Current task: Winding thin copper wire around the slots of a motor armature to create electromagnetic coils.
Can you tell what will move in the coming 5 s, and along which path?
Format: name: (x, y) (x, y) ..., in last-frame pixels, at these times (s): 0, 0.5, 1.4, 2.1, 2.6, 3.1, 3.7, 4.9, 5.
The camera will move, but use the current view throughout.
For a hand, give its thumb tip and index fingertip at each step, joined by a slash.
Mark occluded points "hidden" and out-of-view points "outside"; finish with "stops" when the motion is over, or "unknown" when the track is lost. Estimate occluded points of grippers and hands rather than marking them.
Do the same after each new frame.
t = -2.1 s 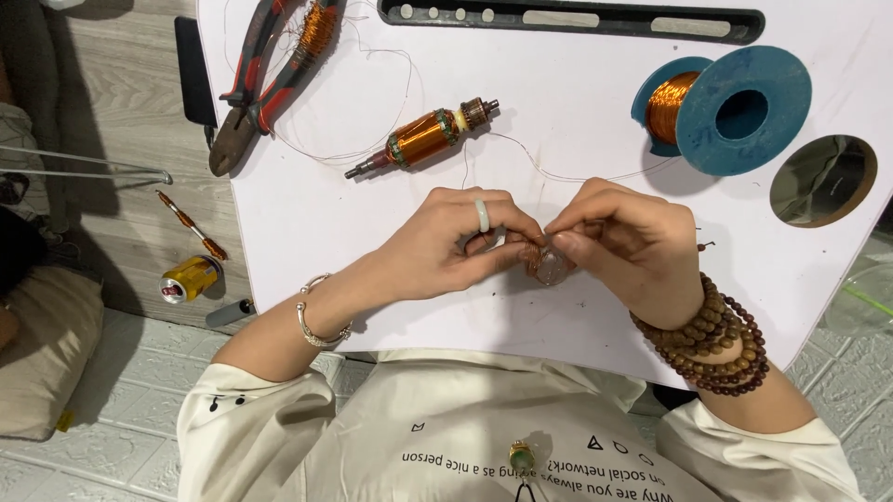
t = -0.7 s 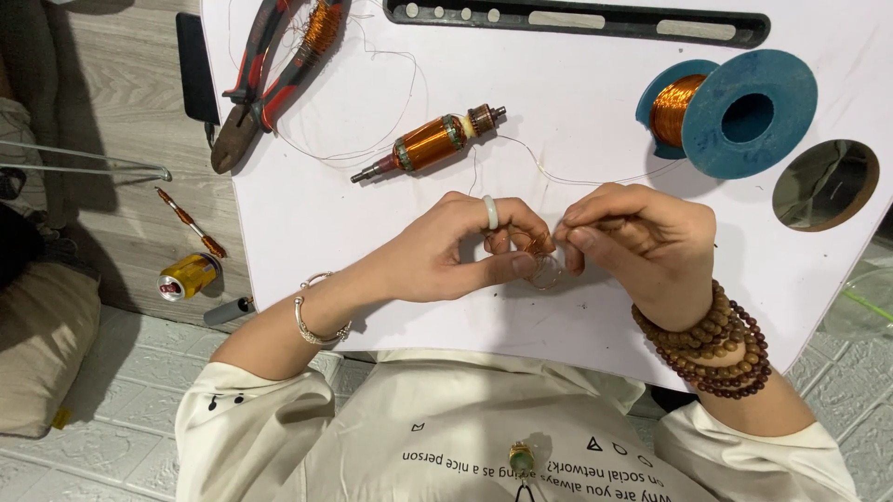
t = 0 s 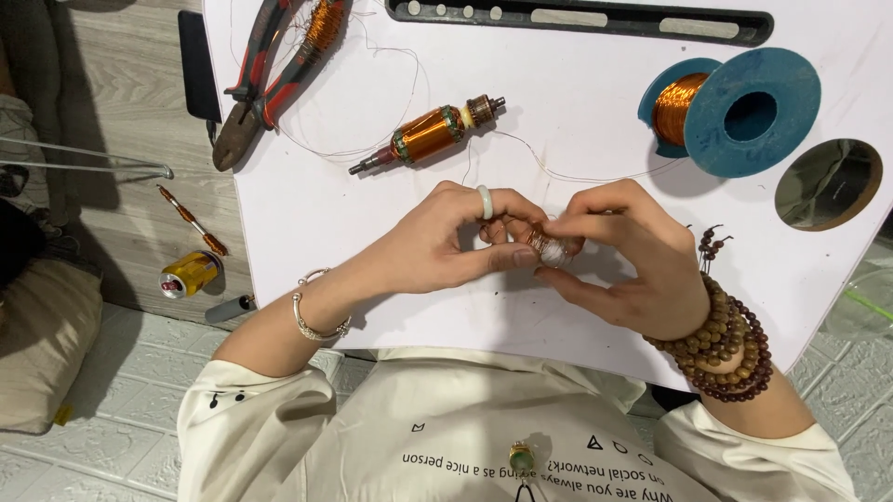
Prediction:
small tangled coil of copper wire: (546, 248) (544, 247) (540, 245) (532, 239) (538, 233) (565, 219) (565, 215) (560, 224) (562, 225)
left hand: (530, 259)/(547, 239) (529, 260)/(548, 233) (529, 264)/(546, 238) (524, 250)/(540, 229) (523, 243)/(536, 217) (521, 236)/(535, 205) (517, 246)/(525, 238) (526, 242)/(531, 239) (528, 247)/(533, 240)
right hand: (546, 273)/(551, 220) (556, 270)/(571, 231) (562, 257)/(562, 243) (556, 269)/(559, 254) (560, 260)/(559, 246) (593, 242)/(597, 229) (638, 224)/(634, 216) (547, 242)/(559, 194) (548, 241)/(558, 196)

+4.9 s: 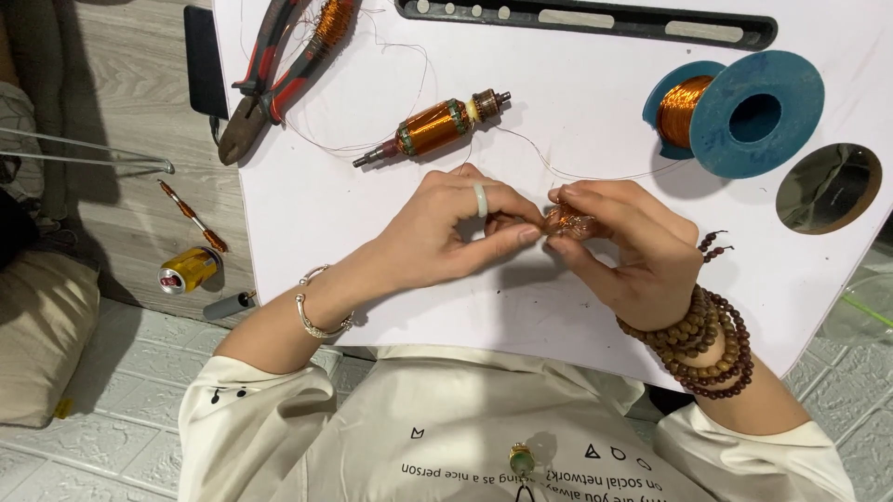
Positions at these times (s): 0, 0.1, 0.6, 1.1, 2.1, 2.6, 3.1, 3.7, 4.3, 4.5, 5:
small tangled coil of copper wire: (567, 222) (569, 223) (565, 216) (563, 219) (555, 228) (558, 231) (568, 215) (573, 243) (586, 227) (592, 219) (601, 197)
left hand: (533, 240)/(538, 237) (535, 245)/(540, 237) (535, 246)/(532, 240) (542, 249)/(536, 241) (537, 243)/(538, 222) (535, 237)/(538, 225) (536, 243)/(549, 235) (529, 267)/(543, 260) (541, 239)/(547, 229) (542, 235)/(548, 217) (534, 223)/(532, 215)
right hand: (552, 240)/(566, 192) (554, 239)/(565, 195) (561, 229)/(568, 195) (559, 228)/(570, 200) (555, 238)/(566, 201) (566, 242)/(560, 211) (576, 232)/(592, 177) (570, 280)/(562, 216) (577, 251)/(590, 204) (583, 238)/(603, 192) (602, 211)/(615, 165)

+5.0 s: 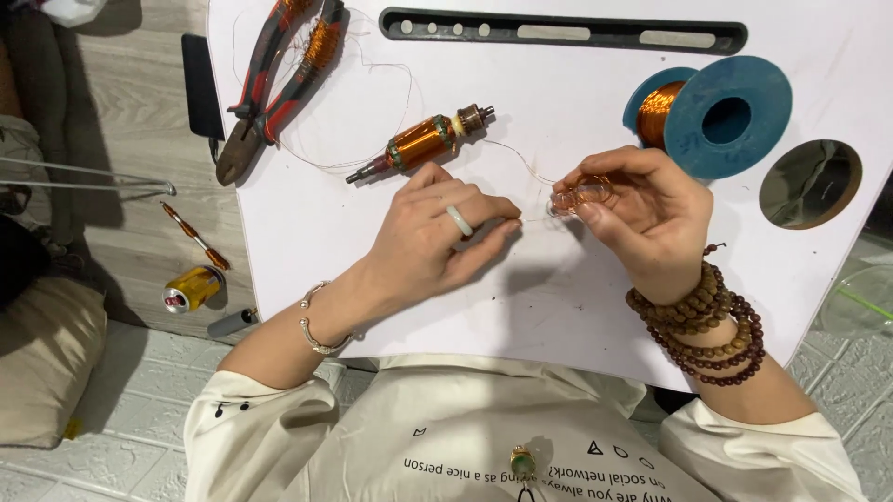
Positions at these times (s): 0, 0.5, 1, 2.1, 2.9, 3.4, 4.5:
small tangled coil of copper wire: (580, 198) (573, 204) (562, 199) (566, 224) stops
left hand: (516, 226)/(513, 218) (510, 217)/(509, 204) (535, 209)/(532, 193) (524, 223)/(536, 217) (513, 225)/(529, 222) (514, 231)/(524, 224) (515, 228)/(519, 225)
right hand: (584, 211)/(593, 167) (590, 214)/(589, 163) (569, 214)/(573, 172) (568, 228)/(575, 179) (546, 247)/(547, 209) (556, 253)/(548, 210) (564, 245)/(560, 207)

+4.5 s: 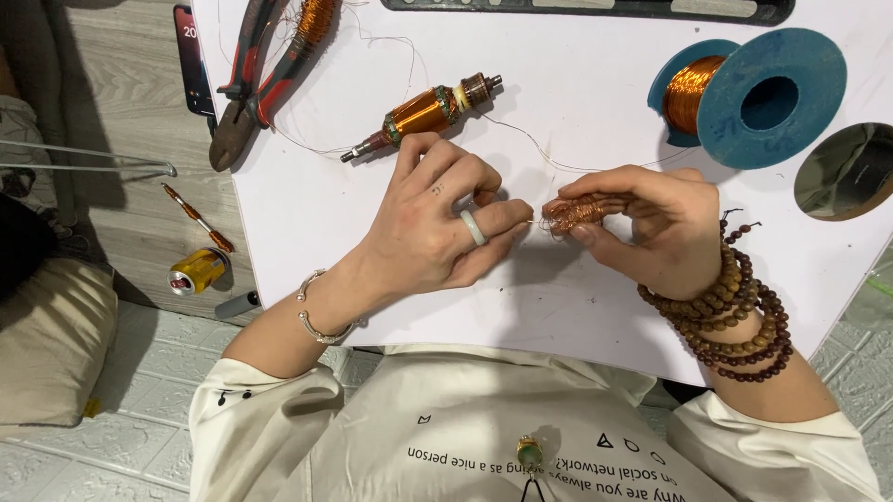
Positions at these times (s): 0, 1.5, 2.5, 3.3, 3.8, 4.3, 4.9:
left hand: (523, 214)/(527, 211) (526, 242)/(526, 231) (532, 234)/(530, 224) (530, 241)/(542, 230) (529, 233)/(535, 225) (524, 234)/(534, 228) (525, 229)/(527, 224)
right hand: (574, 233)/(571, 192) (584, 237)/(587, 191) (578, 233)/(573, 193) (578, 220)/(560, 193) (578, 222)/(566, 180) (593, 215)/(580, 178) (594, 220)/(587, 179)

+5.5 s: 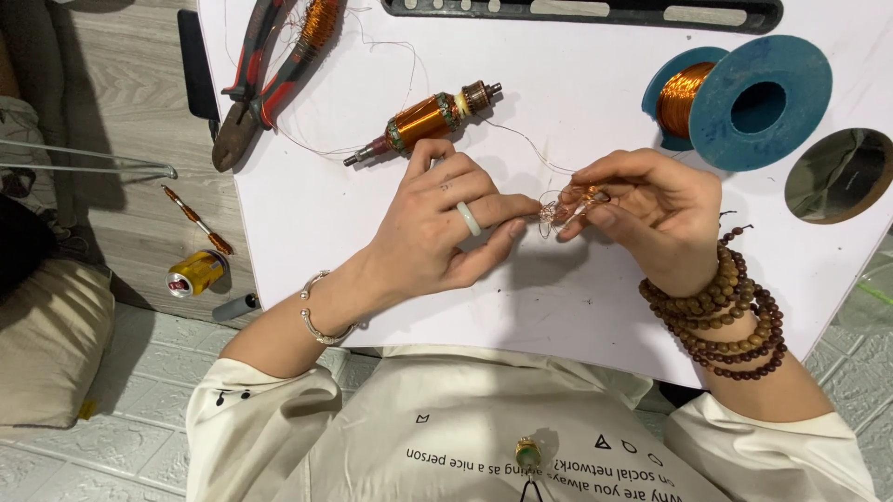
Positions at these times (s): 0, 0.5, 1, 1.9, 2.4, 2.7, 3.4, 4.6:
small tangled coil of copper wire: (571, 208) (560, 211) (557, 214) (526, 210) (533, 203) (539, 215) (548, 232) (550, 221)
left hand: (522, 221)/(536, 211) (534, 236)/(537, 205) (533, 234)/(538, 226) (535, 244)/(538, 184) (526, 241)/(532, 170) (526, 246)/(531, 189) (531, 245)/(538, 219) (527, 237)/(533, 187)
right hand: (591, 213)/(585, 176) (589, 212)/(586, 174) (570, 231)/(574, 179) (544, 233)/(555, 178) (591, 204)/(585, 172) (548, 237)/(572, 184) (556, 241)/(554, 202) (546, 246)/(553, 232)

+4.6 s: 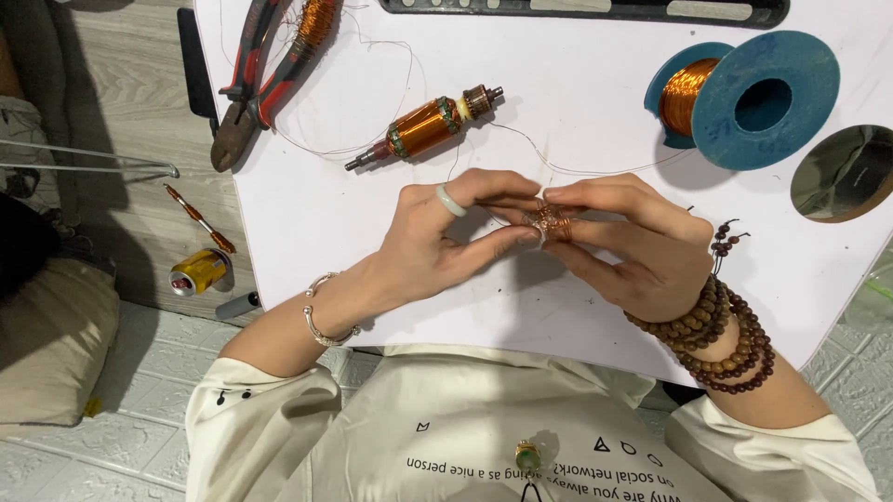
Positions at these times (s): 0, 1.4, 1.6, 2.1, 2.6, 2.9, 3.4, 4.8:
small tangled coil of copper wire: (551, 223) (557, 226) (558, 226) (556, 225) (551, 227) (539, 224) (537, 215) (568, 204)
left hand: (528, 239)/(534, 189) (523, 224)/(531, 207) (521, 222)/(531, 204) (519, 222)/(529, 202) (516, 218)/(526, 198) (499, 200)/(515, 196) (500, 200)/(512, 199) (517, 223)/(526, 202)
right hand: (547, 247)/(555, 233) (549, 251)/(574, 206) (549, 256)/(575, 211) (558, 253)/(579, 211) (558, 262)/(571, 221) (556, 261)/(568, 226) (564, 242)/(581, 210) (605, 206)/(621, 189)

